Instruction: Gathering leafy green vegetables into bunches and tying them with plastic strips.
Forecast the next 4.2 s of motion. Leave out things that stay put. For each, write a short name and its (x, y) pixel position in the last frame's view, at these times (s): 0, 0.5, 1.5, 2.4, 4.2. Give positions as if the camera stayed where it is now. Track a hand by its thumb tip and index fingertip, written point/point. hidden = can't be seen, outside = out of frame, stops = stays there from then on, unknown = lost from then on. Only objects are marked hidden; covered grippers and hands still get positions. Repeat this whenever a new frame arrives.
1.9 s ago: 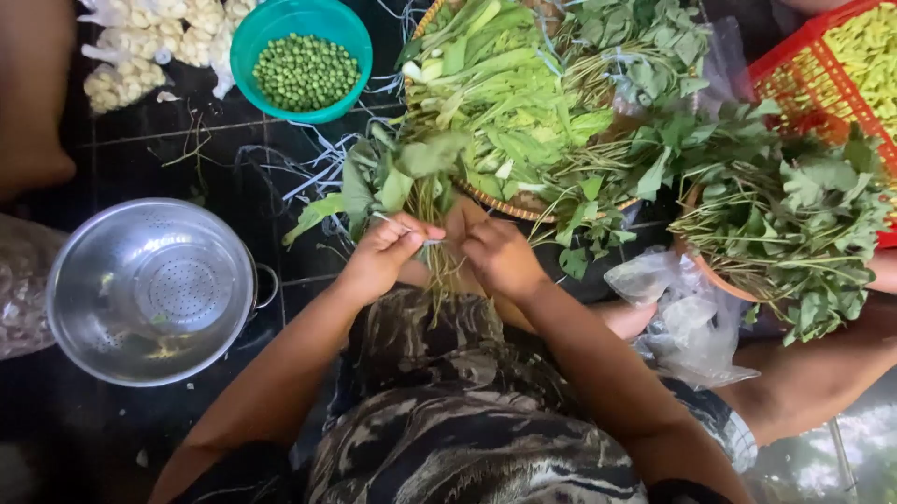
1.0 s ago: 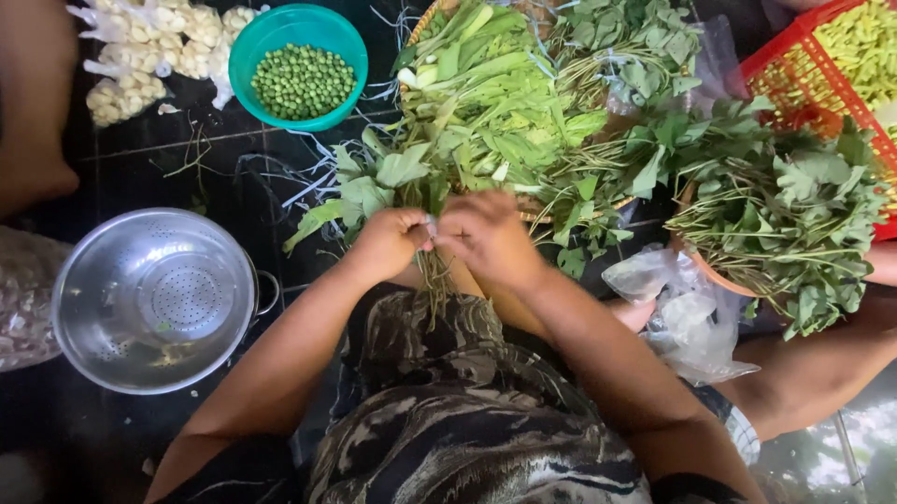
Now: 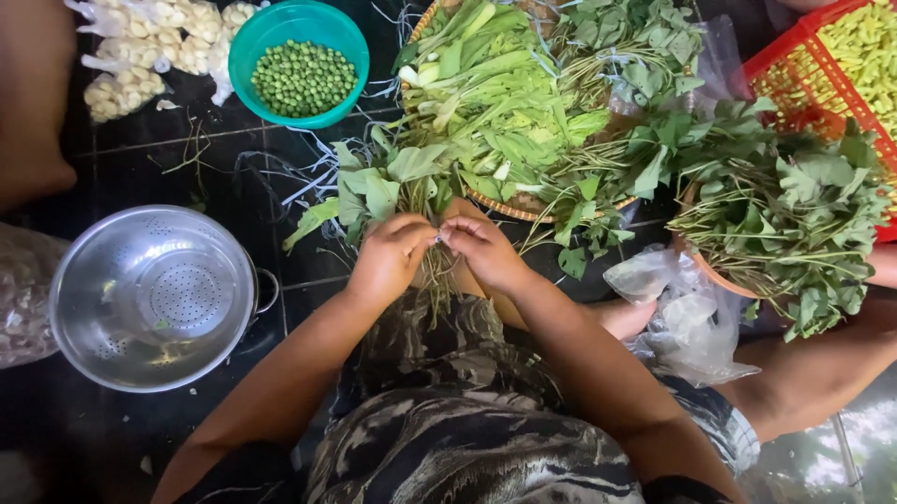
bunch of leafy greens: (399, 193) (400, 190) (629, 65) stops
bunch of leafy greens: hidden hidden hidden (614, 131) (590, 104)
left hand: (428, 235)/(437, 233) (413, 236)/(414, 241) (447, 198)/(449, 186) (438, 196)/(435, 192) (385, 249)/(389, 242)
right hand: (443, 236)/(437, 236) (457, 244)/(450, 243) (576, 162)/(581, 154) (652, 152)/(650, 133) (613, 193)/(602, 159)

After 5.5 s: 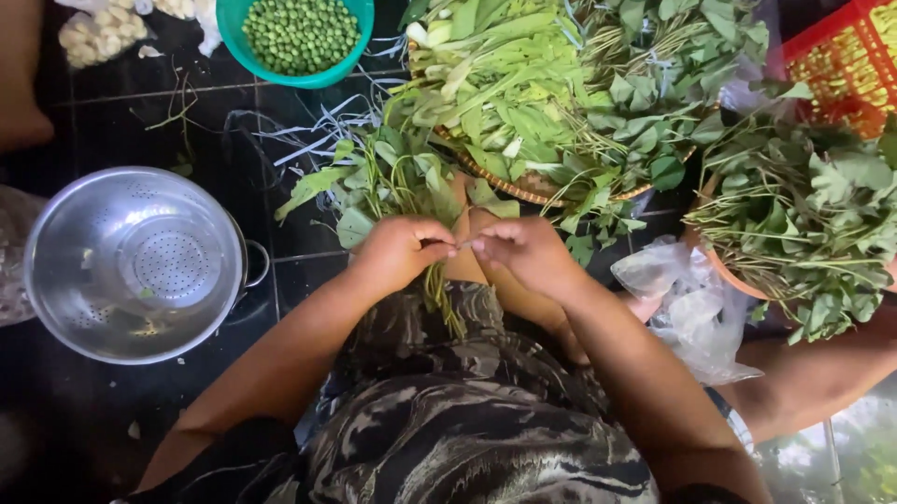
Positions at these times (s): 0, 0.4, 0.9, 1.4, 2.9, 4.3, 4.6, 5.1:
pale blue plastic strip: (460, 245) (452, 233) (455, 216) (459, 215) (437, 224) (455, 233) (438, 223) (442, 232)
left hand: (449, 249)/(452, 244) (444, 245)/(445, 240) (435, 233)/(443, 238) (435, 234)/(437, 228) (426, 229)/(431, 230) (450, 246)/(445, 239) (443, 237)/(441, 232) (433, 233)/(443, 215)
right hand: (476, 247)/(470, 246) (457, 247)/(461, 229) (460, 244)/(480, 231) (441, 255)/(438, 249) (446, 243)/(447, 229) (456, 235)/(455, 226) (451, 235)/(451, 227) (445, 246)/(450, 236)

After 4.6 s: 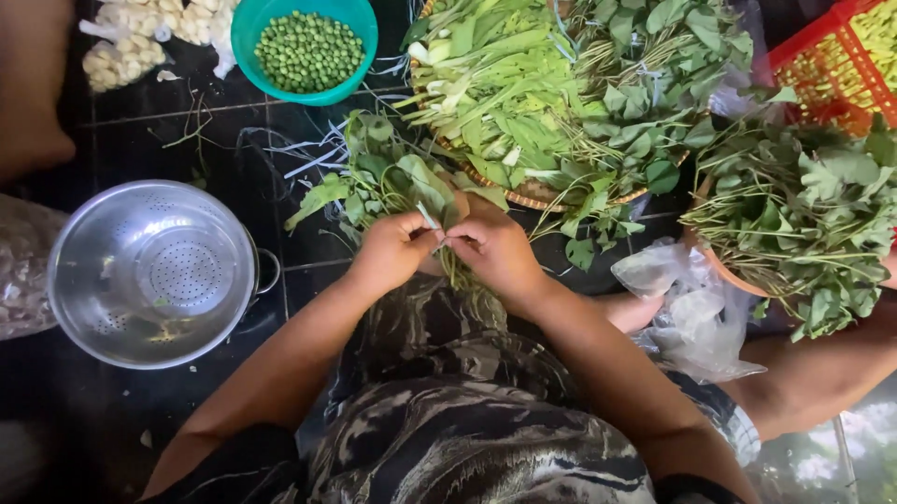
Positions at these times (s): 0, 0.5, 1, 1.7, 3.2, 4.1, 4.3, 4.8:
bunch of leafy greens: (406, 189) (404, 189) (405, 190) (406, 187) (651, 67) (649, 50) stops
pale blue plastic strip: (433, 227) (438, 235) (447, 250) (439, 244) hidden hidden hidden hidden
left hand: (439, 240)/(437, 236) (429, 237)/(439, 219) (436, 243)/(441, 237) (409, 240)/(409, 237) (448, 186)/(450, 179) (447, 177)/(448, 176) stops
right hand: (446, 237)/(446, 229) (440, 248)/(445, 238) (446, 247)/(452, 241) (458, 256)/(455, 248) (568, 144)/(576, 117) (571, 180)/(574, 178) (582, 129)/(585, 131) (544, 121)/(554, 119)

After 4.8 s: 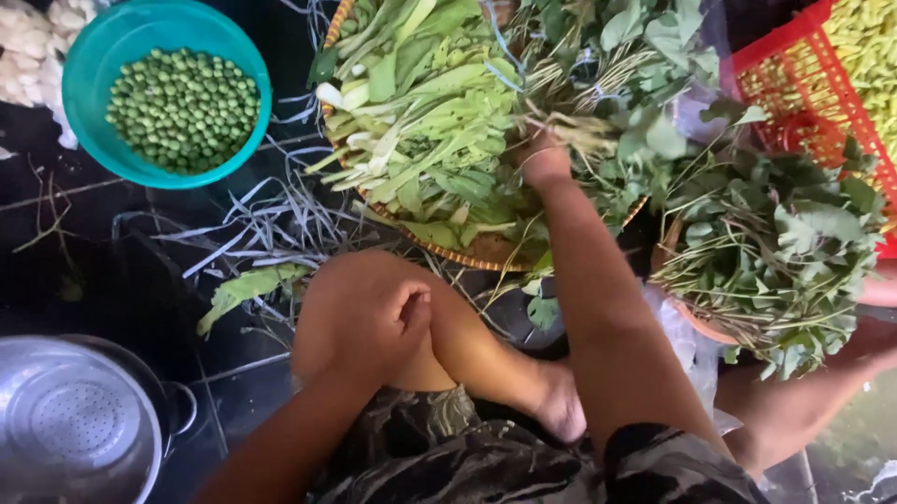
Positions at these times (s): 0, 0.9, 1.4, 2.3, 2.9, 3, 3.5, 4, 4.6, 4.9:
bunch of leafy greens: hidden (557, 256) (561, 270) (540, 238) (518, 245) (514, 263) (511, 282) (529, 292) (431, 318) (379, 352)
left hand: (428, 296)/(430, 294) (432, 306)/(431, 300) (529, 268)/(516, 254) (534, 260)/(501, 237) (524, 265)/(511, 269) (522, 286)/(516, 290) (513, 330)/(513, 325) (528, 341)/(516, 341) (412, 366)/(400, 384) (342, 425)/(347, 423)
right hand: (511, 148)/(520, 141) (488, 287)/(484, 275) (484, 338)/(480, 314) (529, 268)/(530, 259) (551, 341)/(546, 295) (522, 368)/(527, 329) (763, 425)/(736, 424) (517, 346)/(517, 358) (554, 293)/(536, 302) (509, 225)/(494, 227)

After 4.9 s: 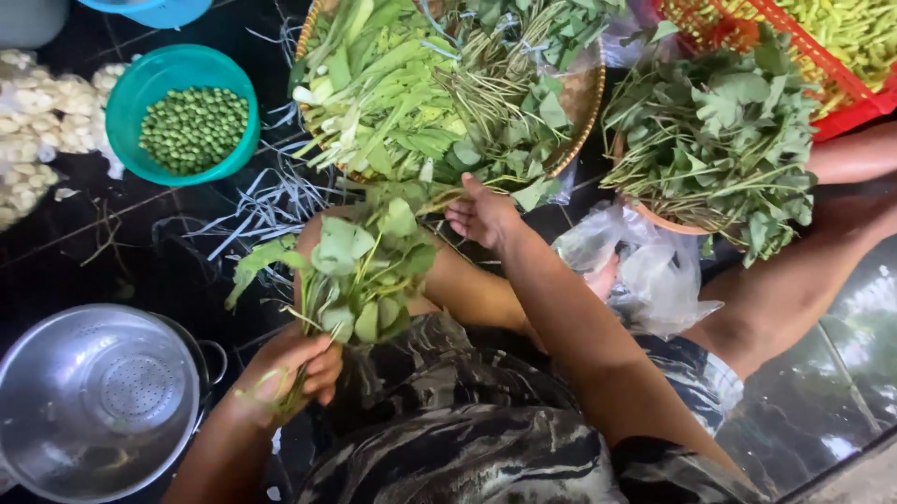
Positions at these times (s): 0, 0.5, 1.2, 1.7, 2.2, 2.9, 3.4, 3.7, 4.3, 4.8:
bunch of leafy greens: (350, 280) (350, 232) (335, 247) (316, 242) (366, 243) (424, 236) (504, 227) (522, 237) (550, 162) (334, 267)
left hand: (324, 342)/(331, 343) (355, 319)/(384, 270) (330, 303)/(348, 299) (308, 298)/(320, 297) (407, 279)/(387, 267) (456, 301)/(436, 275) (338, 225)/(339, 222) (306, 215)/(299, 220) (356, 244)/(365, 238) (350, 331)/(341, 336)
right hand: (468, 179)/(458, 186) (457, 237)/(453, 236) (436, 225)/(429, 195) (435, 232)/(434, 227) (398, 285)/(381, 286) (434, 287)/(434, 282) (497, 238)/(504, 255) (504, 250)/(514, 268) (520, 225)/(523, 213) (375, 318)/(377, 266)

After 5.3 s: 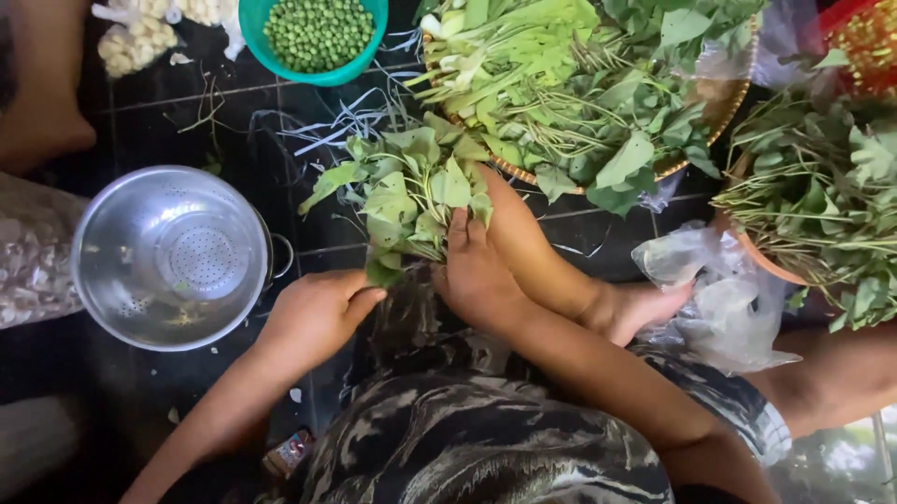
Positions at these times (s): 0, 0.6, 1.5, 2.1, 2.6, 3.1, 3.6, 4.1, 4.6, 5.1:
bunch of leafy greens: (418, 203) (419, 200) (433, 198) (434, 198) (438, 198) (436, 201) (433, 201) stops
pale blue plastic strip: hidden (436, 225) (443, 223) (442, 231) (446, 231) (467, 240) (463, 235) (465, 233) (464, 240) hidden
left hand: (379, 296)/(357, 303) (458, 225)/(460, 225) (461, 220)/(463, 222) (444, 213)/(452, 222) (449, 214)/(454, 222) (472, 239)/(473, 241) (463, 250)/(465, 255) (459, 232)/(470, 238) (464, 241)/(465, 235) (466, 247)/(471, 247)
right hand: (444, 262)/(466, 207) (447, 291)/(448, 259) (476, 261)/(484, 248) (495, 250)/(494, 236) (471, 242)/(481, 251) (475, 239)/(476, 233) (467, 235)/(466, 226) (490, 231)/(487, 232) (460, 260)/(469, 254) (467, 245)/(475, 239)

